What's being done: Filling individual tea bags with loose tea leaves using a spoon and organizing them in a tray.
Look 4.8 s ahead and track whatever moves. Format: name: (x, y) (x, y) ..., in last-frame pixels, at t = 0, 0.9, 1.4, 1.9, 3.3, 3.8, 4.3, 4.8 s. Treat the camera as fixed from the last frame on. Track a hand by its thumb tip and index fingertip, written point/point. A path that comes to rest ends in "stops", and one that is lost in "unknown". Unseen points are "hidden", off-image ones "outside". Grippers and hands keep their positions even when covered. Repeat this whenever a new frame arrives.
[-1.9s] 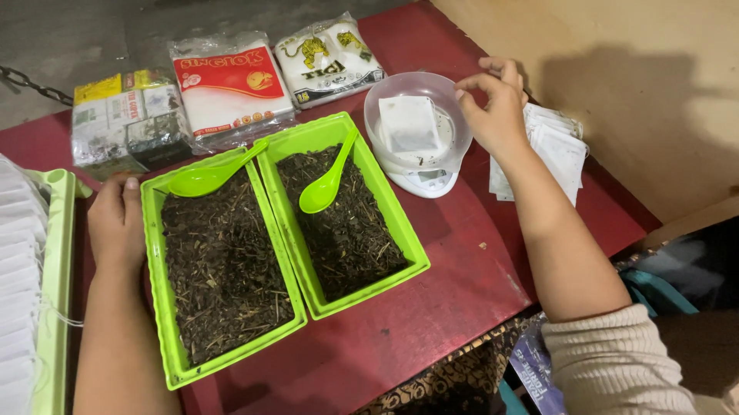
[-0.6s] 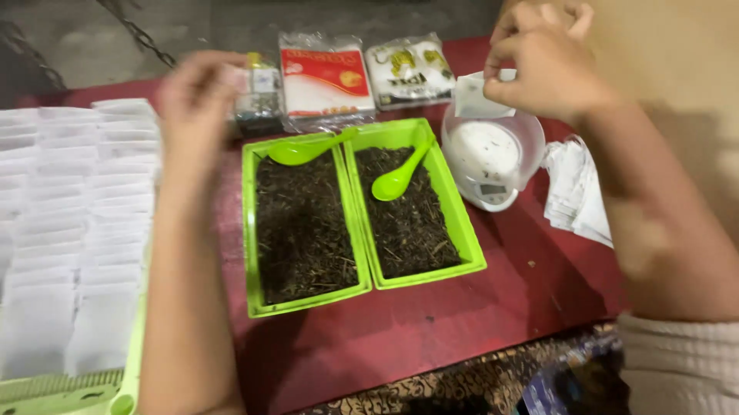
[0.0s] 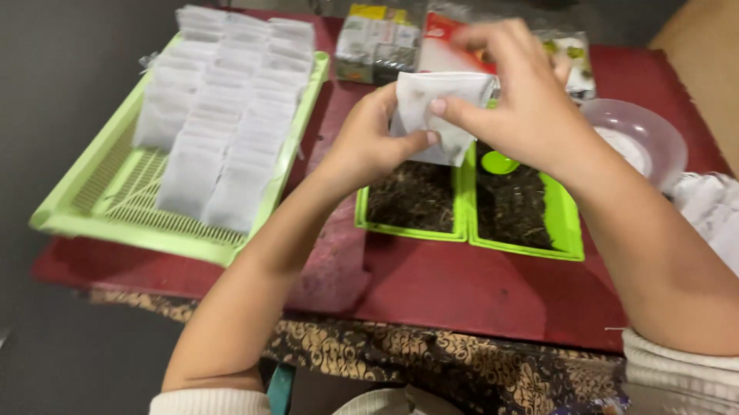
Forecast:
white filled tea bag: (441, 115) (226, 199) (233, 210) stops
white drawstring tea bag: hidden hidden hidden hidden (727, 253) (729, 254) (584, 165) (485, 134)
left hand: (435, 136)/(436, 94) (222, 211)/(224, 194) (227, 221)/(217, 192) (233, 209)/(216, 154) (576, 268)/(574, 195) (570, 259)/(570, 190) (571, 182)/(584, 130) (494, 111)/(493, 101)
right hand: (437, 108)/(455, 42) (266, 187)/(273, 184) (265, 190)/(276, 190) (266, 191)/(259, 185) outside outside (606, 143)/(603, 149) (510, 109)/(515, 111)

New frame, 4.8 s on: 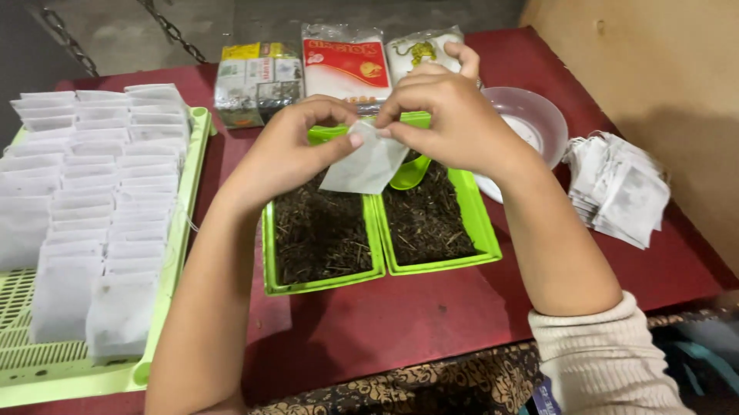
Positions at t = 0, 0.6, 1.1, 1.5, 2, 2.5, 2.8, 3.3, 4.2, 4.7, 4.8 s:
white drawstring tea bag: (364, 161) (356, 161) (354, 150) (359, 116) (357, 118) (353, 130) (350, 133) (347, 140) (358, 118) stops
left hand: (361, 139)/(361, 127) (357, 142)/(354, 138) (345, 124)/(343, 124) (370, 173)/(334, 66) (344, 144)/(335, 99) (350, 152)/(345, 93) (353, 173)/(348, 87) (365, 172)/(366, 108) (344, 157)/(347, 112) (336, 134)/(341, 136) (340, 147)/(338, 135)
right hand: (378, 132)/(384, 132) (378, 162)/(383, 155) (382, 151)/(378, 145) (375, 132)/(377, 129) (387, 125)/(391, 123) (380, 139)/(386, 137) (375, 144)/(383, 140) (366, 155)/(369, 153) (394, 120)/(404, 117) (393, 124)/(404, 121) (392, 127)/(399, 122)

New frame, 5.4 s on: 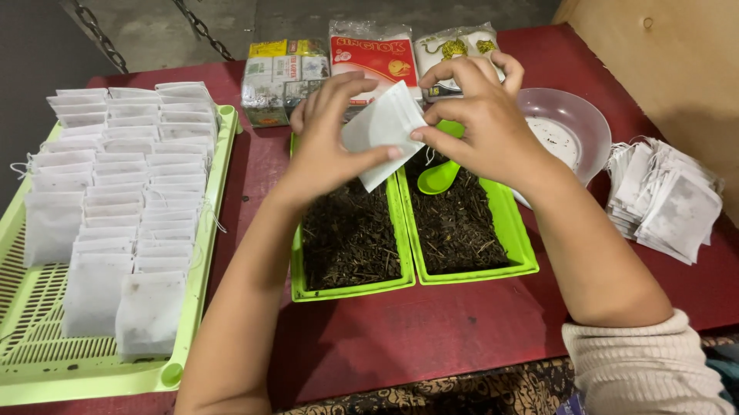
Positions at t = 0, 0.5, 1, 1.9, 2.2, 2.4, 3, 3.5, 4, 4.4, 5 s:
white drawstring tea bag: (383, 134) (384, 134) (385, 132) (375, 136) (338, 124) (308, 119) (310, 120) (363, 140) (363, 144) (361, 144) (370, 149)
green plastic spoon: (441, 176) (441, 176) (441, 176) (441, 176) (441, 176) (449, 165) (458, 136) (446, 132) (448, 146) (450, 151) (464, 147)
left hand: (400, 158)/(376, 84) (413, 176)/(383, 78) (399, 161)/(380, 119) (397, 156)/(386, 114) (370, 141)/(352, 110) (342, 128)/(323, 98) (343, 124)/(320, 102) (394, 170)/(387, 121) (393, 172)/(387, 126) (393, 173)/(388, 127) (398, 179)/(394, 132)
right hand: (410, 136)/(426, 134) (402, 152)/(410, 142) (396, 154)/(390, 160) (415, 132)/(408, 118) (471, 146)/(450, 132) (471, 158)/(467, 144) (474, 128)/(467, 116) (462, 139)/(459, 133) (464, 142)/(461, 137) (468, 140)/(463, 133) (495, 120)/(486, 115)

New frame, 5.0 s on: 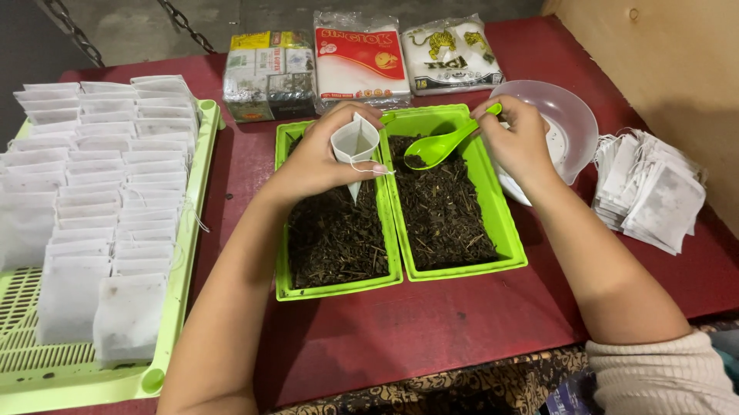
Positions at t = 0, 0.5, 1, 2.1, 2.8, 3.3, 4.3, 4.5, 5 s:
white drawstring tea bag: (356, 145) (360, 147) (356, 163) (358, 152) (357, 152) (360, 153) (350, 148) stops
green plastic spoon: (447, 142) (445, 113) hidden (433, 155) (432, 173) (438, 137) (421, 130) (429, 173) (440, 150)
left hand: (385, 175)/(379, 127) (386, 177)/(381, 134) (386, 187)/(379, 117) (381, 181)/(374, 139) (383, 183)/(375, 141) (384, 184)/(377, 144) (376, 173)/(373, 126) (376, 173)/(373, 127) (376, 180)/(368, 141)
right hand: (483, 114)/(473, 109) (504, 82)/(490, 78) (441, 89)/(436, 86) (453, 133)/(459, 130) (457, 138)/(458, 137) (487, 96)/(484, 100) (489, 102)/(490, 99) (467, 132)/(467, 133) (474, 121)/(479, 116)

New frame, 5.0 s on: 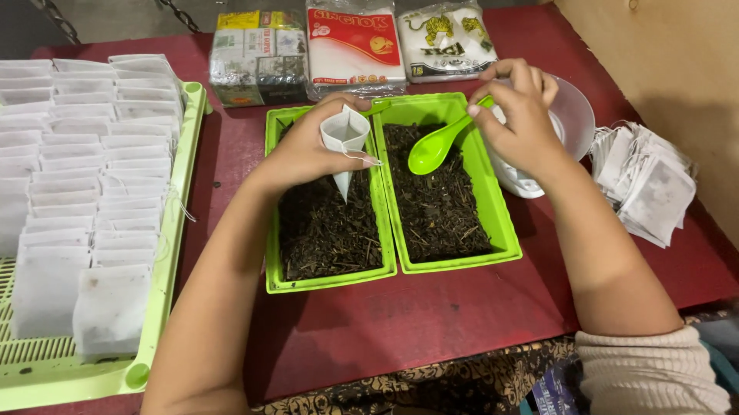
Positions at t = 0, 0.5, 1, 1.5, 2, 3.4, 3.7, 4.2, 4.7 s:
green plastic spoon: (443, 139) (436, 199) (434, 199) (436, 204) (443, 137) (465, 194) (460, 208) (455, 179) (444, 115)
left hand: (370, 170)/(362, 129) (371, 170)/(363, 130) (370, 170)/(362, 130) (370, 170)/(364, 128) (371, 170)/(370, 130) (371, 169)/(373, 116) (372, 169)/(373, 119) (372, 174)/(366, 129) (378, 176)/(378, 124)
right hand: (471, 111)/(476, 106) (442, 168)/(445, 165) (437, 165)/(441, 161) (440, 164)/(443, 165) (477, 96)/(475, 98) (487, 170)/(488, 166) (479, 181)/(476, 179) (482, 148)/(486, 144) (497, 73)/(494, 79)

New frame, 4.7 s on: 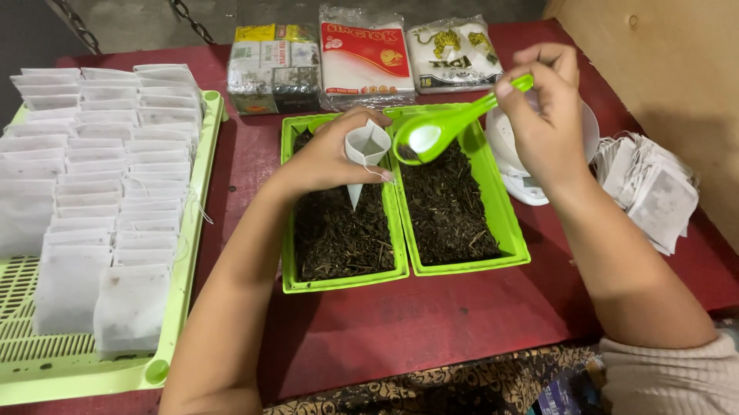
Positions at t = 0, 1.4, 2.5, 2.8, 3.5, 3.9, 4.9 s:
white drawstring tea bag: (366, 150) (357, 136) (403, 137) (403, 139) (398, 143) (397, 154) (393, 141)
green plastic spoon: (453, 123) (432, 140) (473, 114) stops
left hand: (389, 180)/(389, 132) (376, 137)/(352, 125) (394, 164)/(396, 137) (395, 181)/(400, 143) (390, 158)/(398, 141) (393, 164)/(396, 152) (395, 166)/(395, 144)
right hand: (504, 84)/(501, 90) (464, 109)/(480, 103) (408, 171)/(403, 151) (405, 169)/(399, 151) (409, 165)/(415, 148) (409, 165)/(413, 151) (414, 158)/(418, 153)

